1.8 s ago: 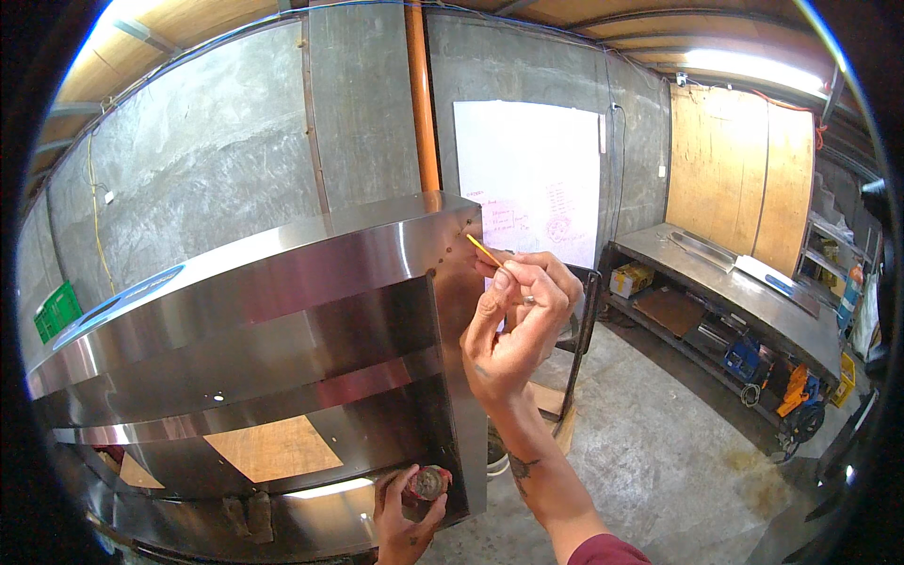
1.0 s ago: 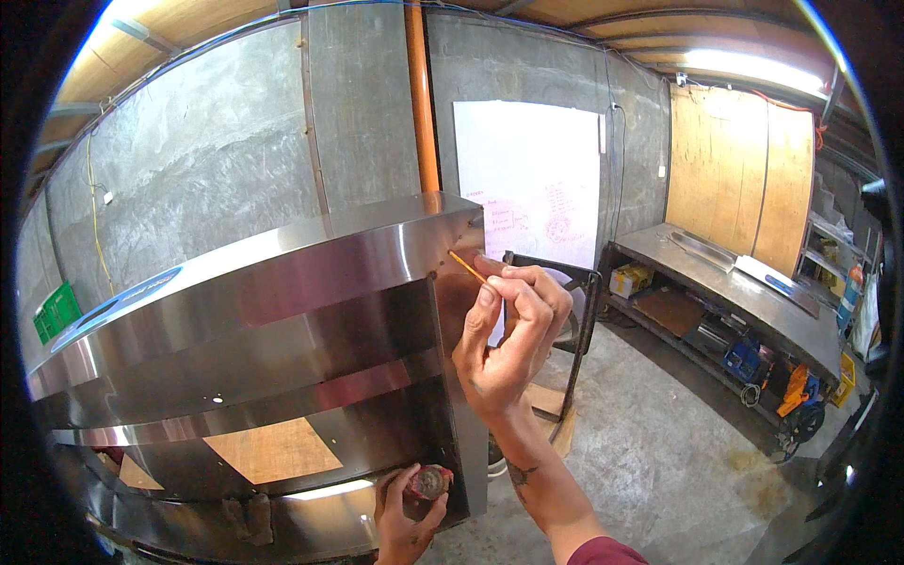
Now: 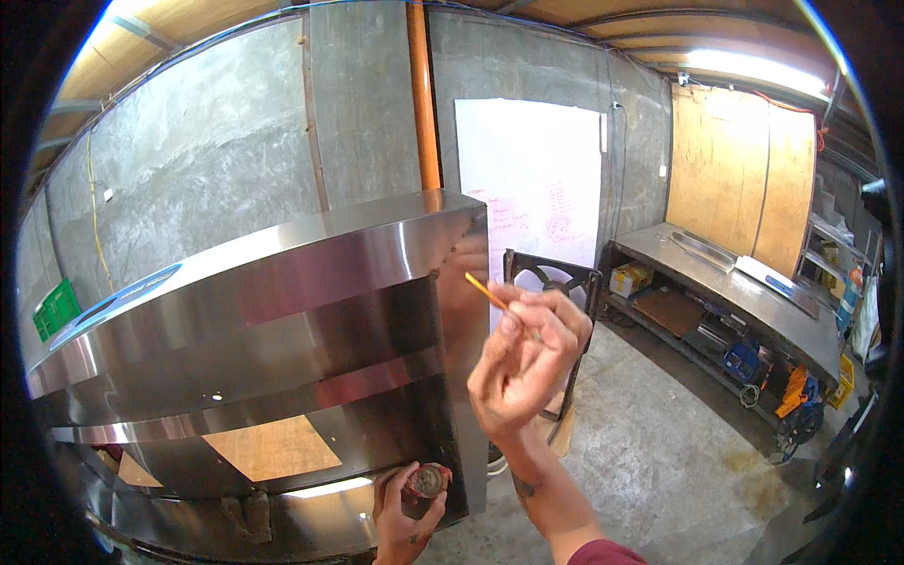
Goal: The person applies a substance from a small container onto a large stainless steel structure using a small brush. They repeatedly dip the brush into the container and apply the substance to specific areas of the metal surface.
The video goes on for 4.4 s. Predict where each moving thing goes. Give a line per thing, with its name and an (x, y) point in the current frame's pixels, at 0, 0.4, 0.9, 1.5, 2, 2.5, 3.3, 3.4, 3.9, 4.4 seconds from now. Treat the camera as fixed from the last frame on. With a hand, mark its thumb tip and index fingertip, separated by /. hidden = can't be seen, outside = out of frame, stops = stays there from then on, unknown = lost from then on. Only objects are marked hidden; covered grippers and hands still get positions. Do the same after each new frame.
small thin yellow brush: (487, 294) (462, 442) (442, 468) (479, 371) (468, 276) (462, 276) (470, 280) (468, 305) (437, 462) (427, 459)
small round red container: (427, 482) (420, 469) (433, 475) (416, 471) (411, 474) (412, 471) (415, 471) (410, 471) (414, 461) (420, 464)
left hand: (444, 497)/(411, 466) (434, 486)/(405, 452) (446, 492)/(422, 455) (436, 489)/(400, 458) (431, 488)/(394, 459) (431, 486)/(396, 456) (435, 487)/(398, 456) (429, 486)/(392, 454) (428, 477)/(393, 442) (435, 480)/(405, 444)
right hand: (502, 317)/(516, 302) (479, 447)/(489, 440) (461, 481)/(453, 467) (493, 391)/(508, 385) (473, 297)/(494, 286) (465, 299)/(488, 286) (474, 303)/(495, 291) (470, 328)/(492, 317) (453, 472)/(449, 458) (448, 468)/(437, 454)

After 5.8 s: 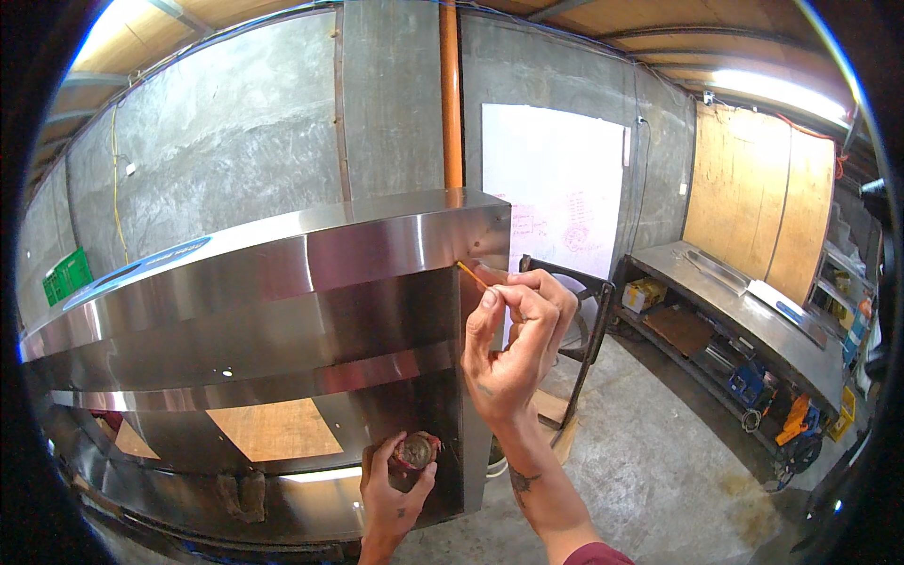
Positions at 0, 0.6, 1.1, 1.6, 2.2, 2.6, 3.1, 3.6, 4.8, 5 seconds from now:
small thin yellow brush: (475, 277) (475, 276) (474, 278) (473, 279) (472, 278) (471, 278) (471, 337) (454, 428) (382, 463) (410, 416)
small round red container: (414, 452) (414, 451) (415, 448) (414, 446) (412, 445) (412, 446) (410, 446) (423, 438) (374, 452) (370, 448)
left hand: (433, 468)/(400, 436) (432, 466)/(400, 434) (432, 464)/(399, 432) (431, 462)/(399, 430) (429, 461)/(397, 431) (429, 461)/(396, 429) (427, 462)/(394, 430) (432, 459)/(408, 420) (379, 472)/(363, 427) (377, 470)/(360, 427)
right hand: (485, 293)/(501, 286) (479, 297)/(501, 285) (478, 298)/(498, 286) (478, 298)/(498, 286) (483, 296)/(499, 287) (477, 297)/(496, 287) (479, 357)/(498, 348) (474, 445)/(476, 438) (396, 477)/(392, 471) (415, 437)/(415, 438)

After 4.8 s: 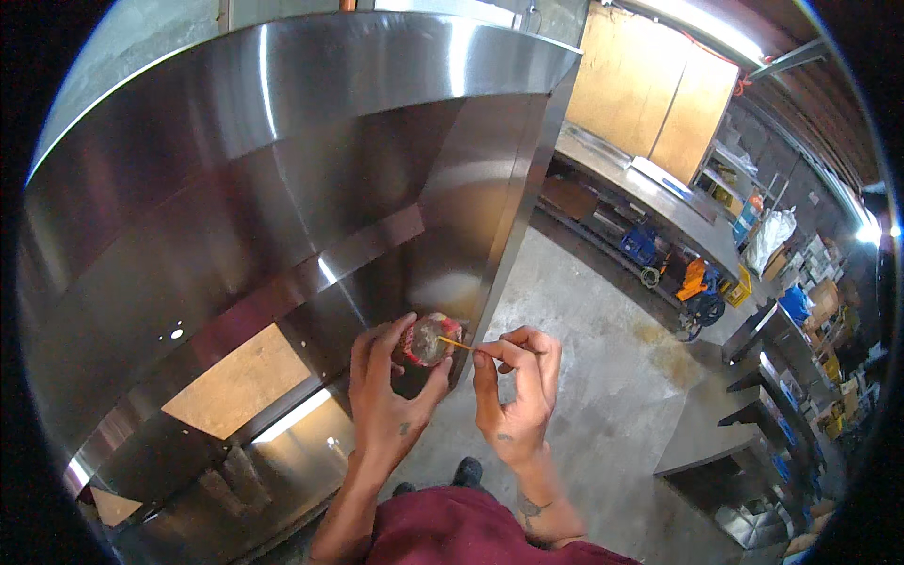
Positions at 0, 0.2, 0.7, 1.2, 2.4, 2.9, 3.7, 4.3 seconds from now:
small thin yellow brush: (460, 345) (507, 264) (542, 121) (548, 110) (550, 105) (546, 105) (548, 106) (413, 335)
small round red container: (429, 340) (418, 339) (384, 357) (382, 363) (382, 365) (380, 365) (381, 365) (391, 350)
left hand: (440, 364)/(408, 315) (434, 363)/(398, 318) (402, 377)/(362, 337) (399, 382)/(360, 342) (399, 384)/(361, 343) (396, 386)/(358, 343) (397, 385)/(359, 345) (403, 371)/(367, 327)
right hand: (481, 354)/(486, 346) (514, 288)/(533, 284) (536, 135)/(556, 130) (545, 118)/(561, 118) (544, 118)/(562, 117) (544, 118)/(560, 116) (543, 118)/(562, 119) (441, 337)/(435, 331)

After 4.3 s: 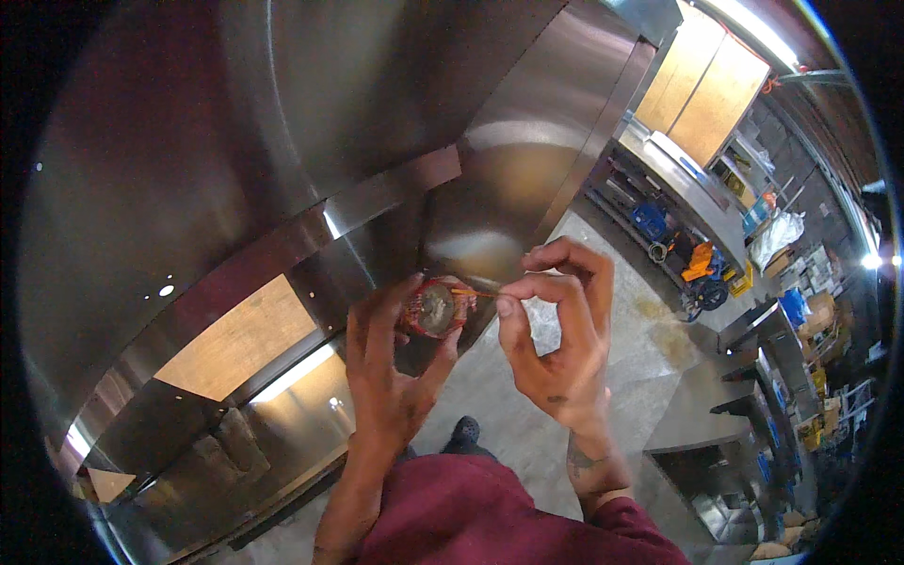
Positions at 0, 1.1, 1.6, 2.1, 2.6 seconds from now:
small thin yellow brush: (477, 294) (654, 101) (662, 67) stops
right hand: (510, 297)/(510, 290) (667, 126)/(681, 126) (669, 87)/(680, 92) (666, 82)/(678, 88) (666, 80)/(678, 86)

